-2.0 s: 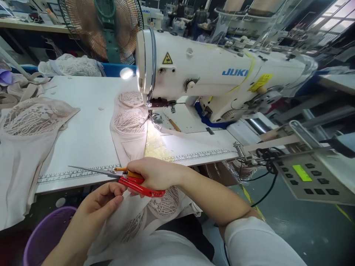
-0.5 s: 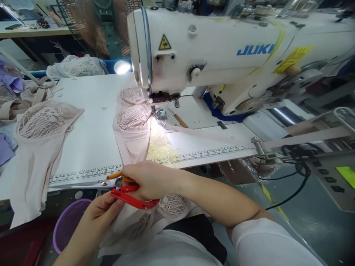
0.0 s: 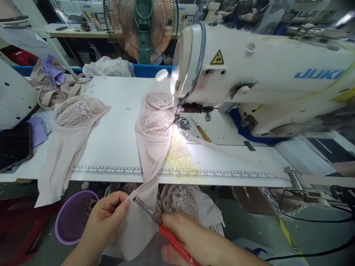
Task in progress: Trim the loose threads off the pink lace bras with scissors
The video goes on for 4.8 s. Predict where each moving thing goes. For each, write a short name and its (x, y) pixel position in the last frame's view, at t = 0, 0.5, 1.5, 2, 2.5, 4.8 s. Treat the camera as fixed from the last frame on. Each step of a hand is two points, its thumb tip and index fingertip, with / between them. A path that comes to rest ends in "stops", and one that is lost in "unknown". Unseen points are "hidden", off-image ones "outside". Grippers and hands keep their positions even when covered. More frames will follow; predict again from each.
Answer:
scissors with red and yellow handles: (162, 228) (153, 224) (222, 216) (161, 220) (170, 223) hidden
pink lace bra: (136, 229) (132, 235) (157, 226) (148, 249) (134, 231) (151, 237)
left hand: (133, 199)/(129, 212) (135, 203)/(128, 217) (127, 217)/(128, 220) (146, 226)/(152, 231) (99, 211)/(116, 208) (164, 199)/(154, 206)
right hand: (165, 252)/(173, 236) (147, 246)/(163, 233) (209, 208)/(225, 220) (157, 238)/(160, 227) (169, 241)/(173, 229) unknown

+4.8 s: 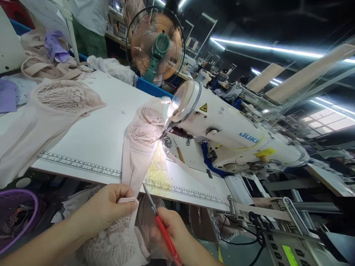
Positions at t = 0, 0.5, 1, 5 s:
scissors with red and yellow handles: hidden (129, 253) (156, 233) hidden
pink lace bra: (118, 240) (97, 250) outside hidden
left hand: (139, 203)/(126, 209) (123, 207)/(112, 215) (120, 228)/(114, 235) unknown

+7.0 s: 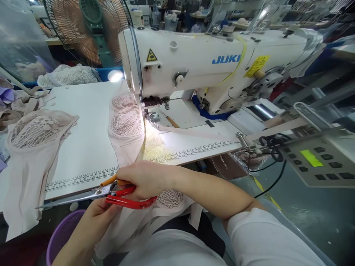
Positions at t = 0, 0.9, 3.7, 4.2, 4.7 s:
scissors with red and yellow handles: (110, 193) (145, 213) (166, 210) (174, 210) (184, 205)
pink lace bra: (133, 224) (124, 224) (132, 217) (130, 228) (141, 226)
left hand: (122, 198)/(128, 201) (122, 198)/(121, 214) unknown
right hand: (127, 198)/(131, 188) (147, 241)/(155, 222) (169, 217)/(178, 206) (175, 222)/(176, 221) (176, 213)/(179, 209)

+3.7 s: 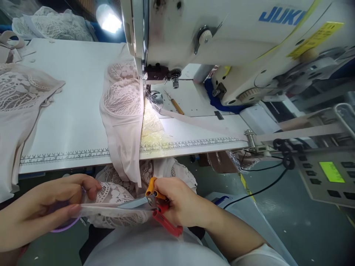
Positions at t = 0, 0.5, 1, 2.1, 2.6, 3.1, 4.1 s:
scissors with red and yellow handles: (154, 202) (163, 200) (174, 196) (162, 145) (179, 133) stops
pink lace bra: (114, 207) (111, 217) (124, 215) (112, 212) (103, 206) (97, 201) (102, 203)
right hand: (156, 210)/(168, 201) (161, 212)/(163, 213) (164, 203)/(168, 200) (162, 153)/(171, 153) (127, 204)/(127, 182) (134, 193)/(132, 194) (137, 199)/(133, 201)

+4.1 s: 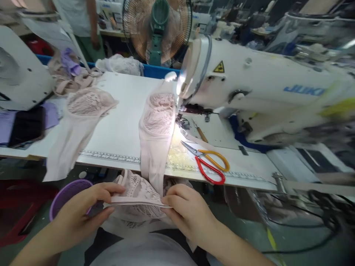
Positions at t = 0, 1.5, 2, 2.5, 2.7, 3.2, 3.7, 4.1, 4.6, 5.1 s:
pink lace bra: (138, 201) (132, 209) (141, 198) (154, 197) (156, 199) (153, 201) (144, 210) (144, 226) (186, 234) (185, 223)
right hand: (166, 207)/(162, 208) (156, 247)/(156, 231) (175, 223)/(174, 224) (175, 217)/(177, 226) (174, 220)/(179, 230) (168, 219)/(161, 214) (178, 227)/(167, 224) (178, 243)/(172, 238) (182, 214)/(187, 207) (179, 196)/(184, 198)

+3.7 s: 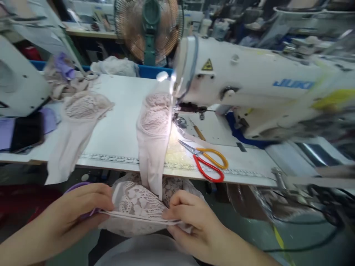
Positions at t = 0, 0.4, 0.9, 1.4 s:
pink lace bra: (139, 208) (139, 224) (177, 230) (177, 220)
left hand: (100, 207)/(108, 215) (122, 205)/(126, 197) (166, 198)/(168, 171) (171, 193)/(171, 205)
right hand: (172, 224)/(161, 221) (173, 240)/(167, 235) (173, 210)/(180, 203) (170, 193)/(176, 196)

